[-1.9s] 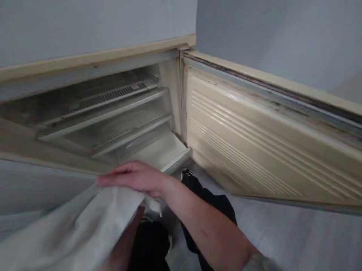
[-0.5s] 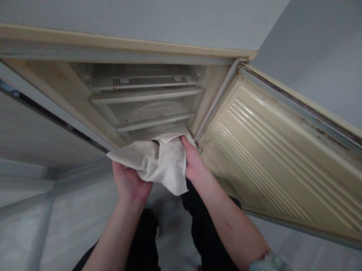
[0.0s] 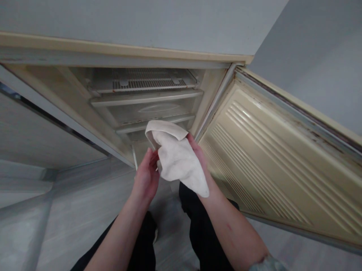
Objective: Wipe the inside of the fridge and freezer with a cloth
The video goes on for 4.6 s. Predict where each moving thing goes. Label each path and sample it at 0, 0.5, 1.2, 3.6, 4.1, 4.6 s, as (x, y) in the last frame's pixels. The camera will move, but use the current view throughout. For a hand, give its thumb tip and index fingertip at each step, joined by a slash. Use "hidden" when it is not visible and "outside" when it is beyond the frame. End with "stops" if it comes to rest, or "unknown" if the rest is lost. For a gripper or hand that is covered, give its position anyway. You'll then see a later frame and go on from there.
white cleaning cloth: (176, 156) (160, 158) (160, 164) (145, 154) (144, 160) (145, 156)
left hand: (150, 149)/(162, 151) (136, 150)/(124, 143) (152, 167)/(148, 174) (152, 182)/(158, 172) stops
right hand: (188, 133)/(171, 143) (189, 137)/(192, 131) (162, 156)/(168, 167) (147, 160)/(144, 163) (148, 164)/(148, 166) (147, 160)/(146, 161)

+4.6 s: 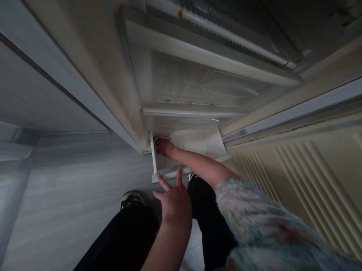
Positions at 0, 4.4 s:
right hand: (159, 149)/(157, 149) (172, 169)/(173, 171)

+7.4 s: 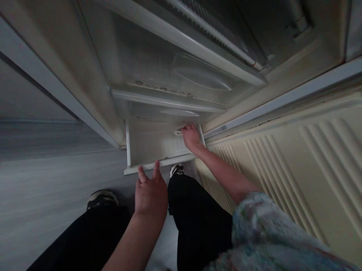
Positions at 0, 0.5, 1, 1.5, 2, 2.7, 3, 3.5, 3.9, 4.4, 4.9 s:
white cleaning cloth: (179, 132) (186, 129) (184, 131) (182, 132) (161, 158) (137, 161) (183, 190) (160, 162) (172, 162) (177, 149) (169, 138)
translucent plastic freezer drawer: (163, 143) (163, 143) (163, 143) (163, 143) (163, 143) (163, 143) (163, 143) (161, 137) (163, 137) (165, 131) (158, 130)
left hand: (155, 184)/(159, 171) (156, 183)/(159, 170) (152, 183)/(159, 170) (151, 184)/(160, 171) (153, 182)/(159, 171) (157, 180)/(159, 169) (173, 205)/(177, 209) (179, 206)/(182, 210) (176, 208)/(179, 213) (166, 212)/(171, 217) (184, 199)/(186, 202)
right hand: (185, 132)/(182, 132) (191, 133)/(188, 136) unknown

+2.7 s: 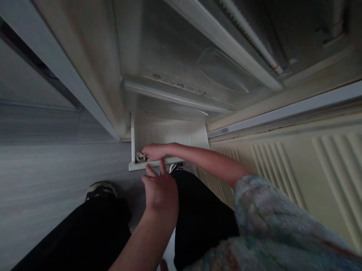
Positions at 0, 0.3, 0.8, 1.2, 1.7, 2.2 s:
white cleaning cloth: (141, 157) (187, 189) (163, 159) (175, 160) (180, 147) (174, 135)
translucent plastic freezer drawer: (170, 137) (170, 137) (168, 135) (170, 134) (171, 128) (165, 127)
left hand: (163, 179)/(163, 167) (178, 204)/(181, 208) (183, 205)/(185, 209) (181, 208)/(183, 212) (172, 212)/(175, 216) (190, 200)/(190, 201)
right hand: (147, 156)/(148, 160) (188, 179)/(184, 185) (171, 157)/(163, 153) (180, 156)/(177, 156) (189, 145)/(185, 144) (182, 135)/(176, 134)

